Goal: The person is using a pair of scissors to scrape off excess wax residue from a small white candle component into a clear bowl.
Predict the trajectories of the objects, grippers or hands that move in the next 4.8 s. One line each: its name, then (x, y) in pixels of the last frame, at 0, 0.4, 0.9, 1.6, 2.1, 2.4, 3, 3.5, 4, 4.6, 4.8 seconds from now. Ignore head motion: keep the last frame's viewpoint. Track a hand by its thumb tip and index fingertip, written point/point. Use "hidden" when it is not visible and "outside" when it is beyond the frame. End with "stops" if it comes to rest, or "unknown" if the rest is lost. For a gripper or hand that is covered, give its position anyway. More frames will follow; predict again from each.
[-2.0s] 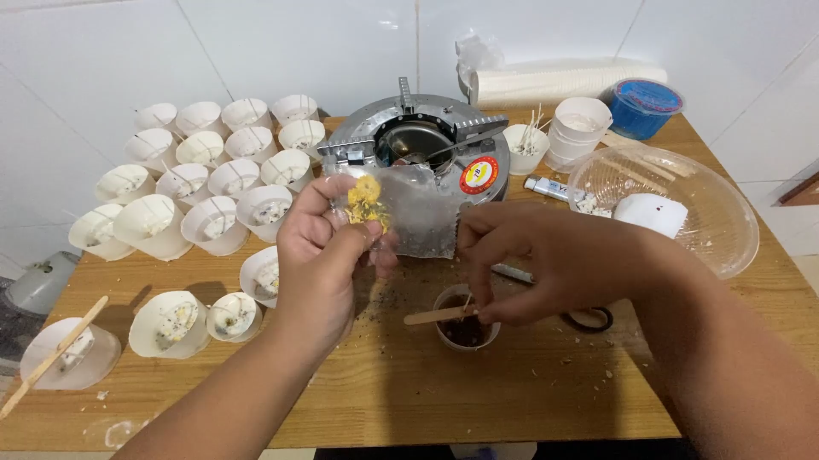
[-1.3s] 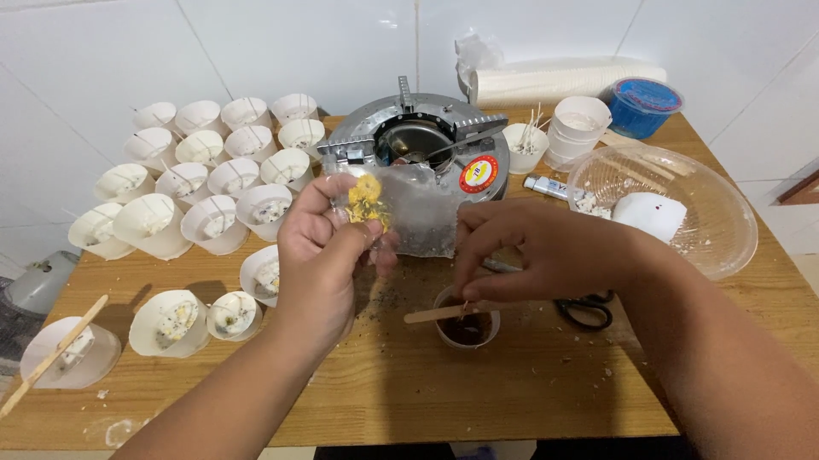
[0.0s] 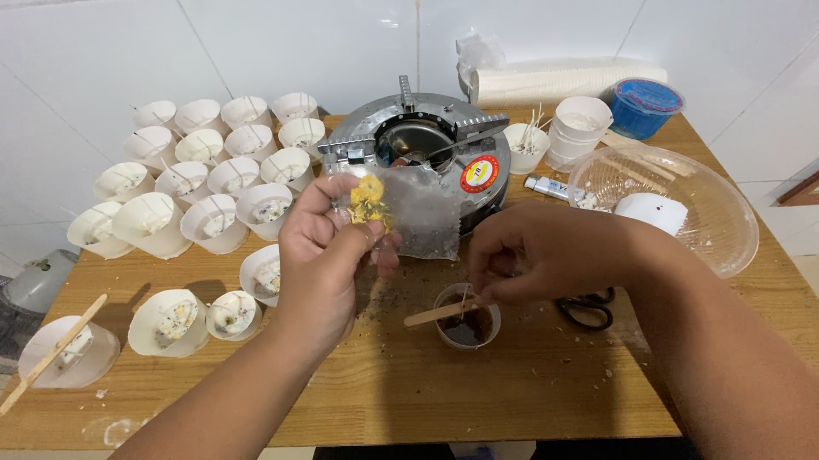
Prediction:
clear plastic bag of dried yellow flowers: (395, 211) (397, 211) (398, 213) (418, 211) (445, 208) (457, 206) (433, 214) (445, 224) (447, 232) (455, 241) (456, 243)
left hand: (376, 222)/(358, 192) (377, 221)/(359, 192) (376, 222)/(361, 193) (400, 227)/(382, 200) (408, 230)/(418, 223) (428, 241)/(420, 249) (413, 234)/(407, 248) (425, 243)/(429, 248) (428, 252)/(438, 243) (439, 261)/(444, 255) (439, 262)/(445, 261)
right hand: (488, 295)/(486, 299) (487, 304)/(469, 290) (476, 317)/(467, 305) (504, 286)/(482, 251) (475, 201)/(484, 214) (479, 192)/(486, 204) (468, 219)/(475, 204) (490, 220)/(460, 226) (465, 239)/(446, 236) (456, 251)/(447, 226) (455, 246)/(443, 224)

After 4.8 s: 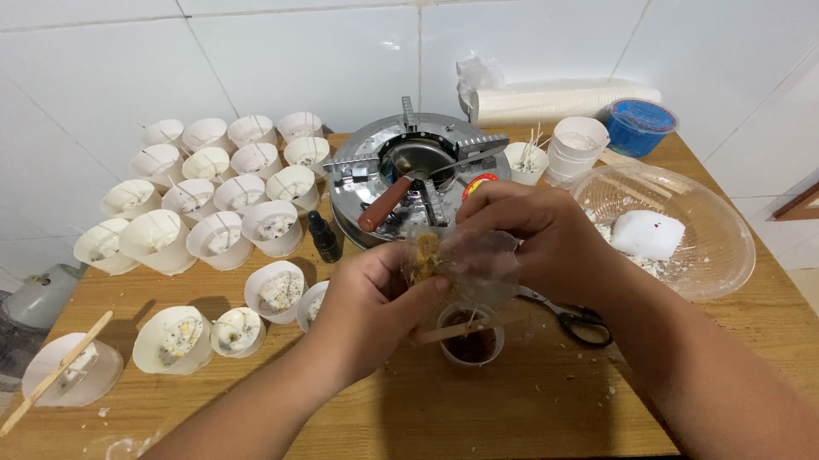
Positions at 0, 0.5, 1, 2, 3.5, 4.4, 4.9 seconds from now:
clear plastic bag of dried yellow flowers: (459, 263) (448, 260) (431, 248) (474, 178) (505, 113) stops
small dried yellow flower: hidden hidden hidden hidden hidden (454, 276) (459, 295)
left hand: (442, 281)/(447, 280) (434, 269)/(446, 264) (419, 256)/(425, 252) (406, 243)/(401, 242) (453, 284)/(458, 258) (441, 279)/(441, 286) (452, 295)/(458, 289)
right hand: (458, 266)/(446, 244) (464, 260)/(459, 250) (484, 248)/(482, 246) (530, 171)/(535, 167) (496, 289)/(492, 296) (477, 288)/(473, 276) (464, 302)/(465, 291)

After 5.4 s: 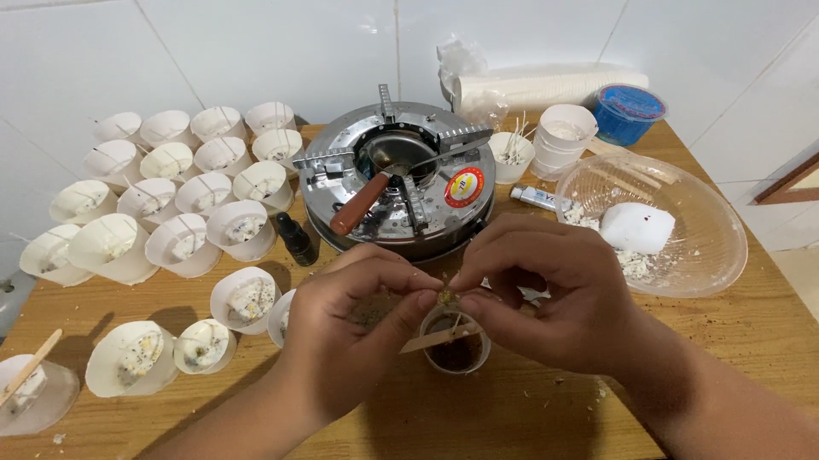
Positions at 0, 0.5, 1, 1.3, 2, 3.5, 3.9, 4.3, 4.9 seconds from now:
small dried yellow flower: (447, 296) (447, 300) (452, 300) (464, 282) hidden hidden hidden hidden hidden
left hand: (432, 293)/(435, 287) (435, 295)/(438, 289) (437, 300)/(439, 289) (428, 289)/(435, 266) (418, 286)/(435, 277) (423, 290)/(437, 280) (464, 382)/(455, 271) (463, 389)/(450, 266) (471, 396)/(458, 267)
right hand: (454, 298)/(459, 289) (453, 294)/(465, 300) (462, 295)/(473, 300) (474, 277)/(482, 283) (472, 308)/(472, 315) (460, 292)/(473, 320) (504, 220)/(493, 287) (503, 215)/(492, 289) (499, 224)/(499, 287)

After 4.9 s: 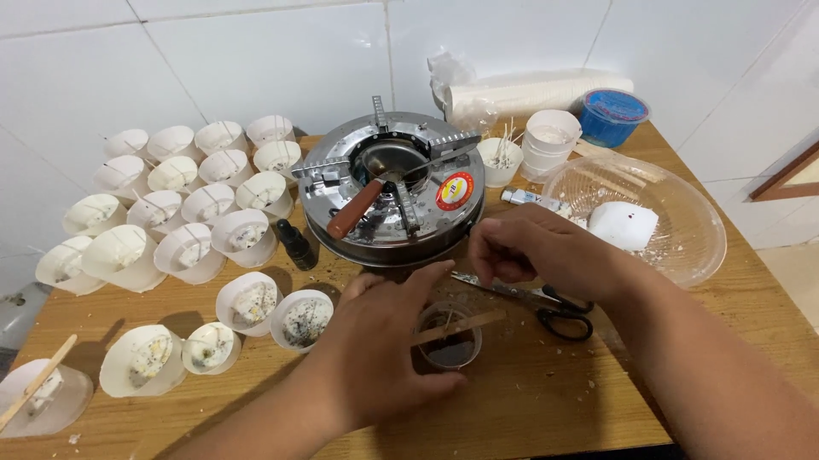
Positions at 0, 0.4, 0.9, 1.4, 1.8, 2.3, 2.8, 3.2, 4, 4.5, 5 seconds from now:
wooden popsicle stick: (452, 328) (452, 328) (453, 330) (461, 339) (427, 357) (289, 396) (193, 415) (102, 326) (118, 297) (121, 314) (106, 316)
white cup of dark melted wax: (448, 337) (448, 338) (449, 337) (458, 348) (419, 366) (278, 413) (183, 434) (105, 340) (117, 315) (122, 328) (104, 331)
left hand: (463, 388)/(449, 266) (460, 381)/(450, 264) (459, 382)/(453, 261) (465, 396)/(463, 264) (431, 421)/(428, 273) outside/(284, 305) outside/(188, 327) (159, 372)/(119, 247) (150, 339)/(129, 235) (158, 354)/(137, 247) (146, 351)/(124, 249)
right hand: (484, 224)/(487, 283) (481, 226)/(485, 287) (486, 200)/(483, 268) (499, 181)/(496, 248) (491, 193)/(484, 262) (468, 194)/(467, 261) (468, 203)/(471, 266) (463, 229)/(462, 295) (457, 250)/(455, 311) (453, 252)/(451, 313) (453, 257)/(449, 317)

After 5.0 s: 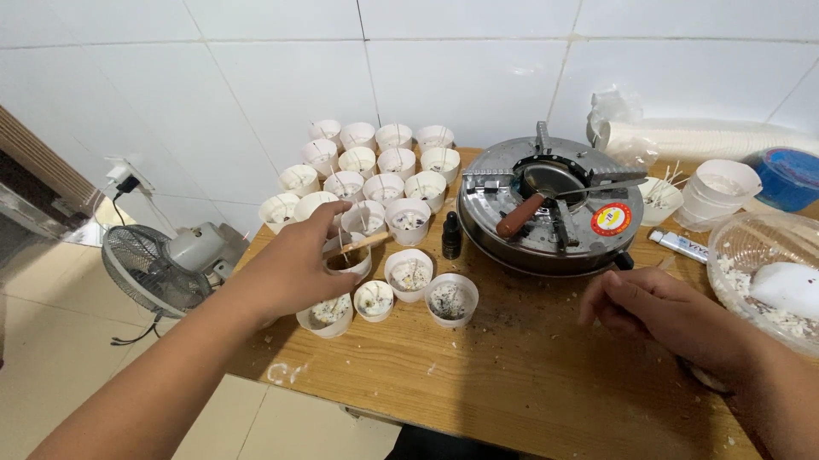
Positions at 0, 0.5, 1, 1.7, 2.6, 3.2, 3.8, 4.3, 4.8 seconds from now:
wooden popsicle stick: (353, 247) (362, 255) (364, 257) (363, 257) (410, 260) stops
white cup of dark melted wax: (348, 257) (357, 265) (357, 267) (359, 266) (412, 265) stops
clear plastic bowl with wax block and shavings: (783, 281) (783, 281) (783, 281) (783, 281) (783, 281) (750, 282) (805, 291) (745, 381) (643, 395)
left hand: (359, 280)/(350, 205) (366, 289)/(355, 203) (367, 291)/(357, 207) (372, 294)/(358, 214) (525, 355)/(525, 347) (618, 363)/(593, 367) (652, 348)/(645, 342) (638, 318)/(647, 312) (607, 309)/(608, 314)
right hand: (605, 273)/(584, 328) (603, 276)/(585, 329) (602, 277)/(582, 330) (609, 271)/(582, 333) (780, 198)/(730, 251) (778, 232)/(790, 243) outside (809, 313)/(756, 280) (717, 361)/(706, 345)

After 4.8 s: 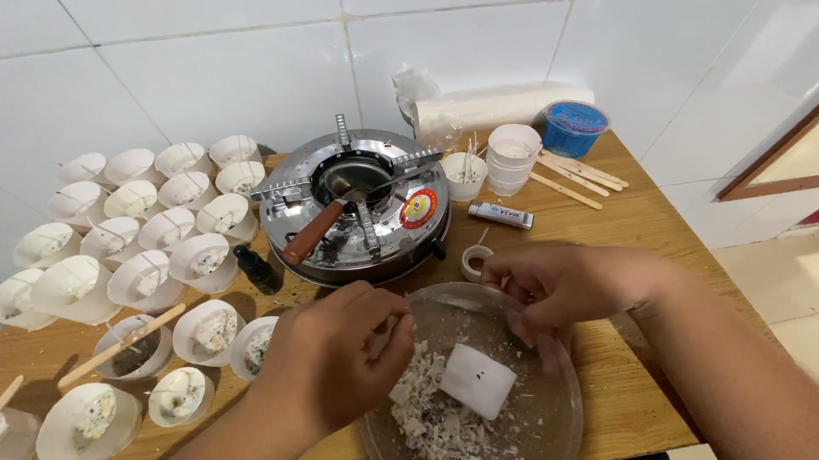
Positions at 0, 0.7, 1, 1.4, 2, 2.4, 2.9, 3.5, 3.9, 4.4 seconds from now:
clear plastic bowl with wax block and shavings: (471, 385) (469, 388) (464, 387) (457, 378) (458, 367) stops
black-handled scissors: (483, 330) (483, 330) (513, 309) (525, 295) (500, 248) (503, 239) (498, 246) stops
left hand: (401, 319)/(404, 323) (405, 332)/(412, 308) (404, 330)/(405, 306) (392, 324)/(396, 302) (381, 309)/(394, 299) (383, 312)/(398, 259) (383, 312)/(392, 258) stops
right hand: (521, 330)/(510, 317) (520, 329)/(529, 311) (524, 351)/(512, 310) (563, 316)/(540, 301) (533, 264)/(506, 225) (537, 257)/(510, 222) (539, 266)/(508, 229) (533, 264)/(505, 230) (540, 259)/(511, 231) (540, 264)/(509, 234)

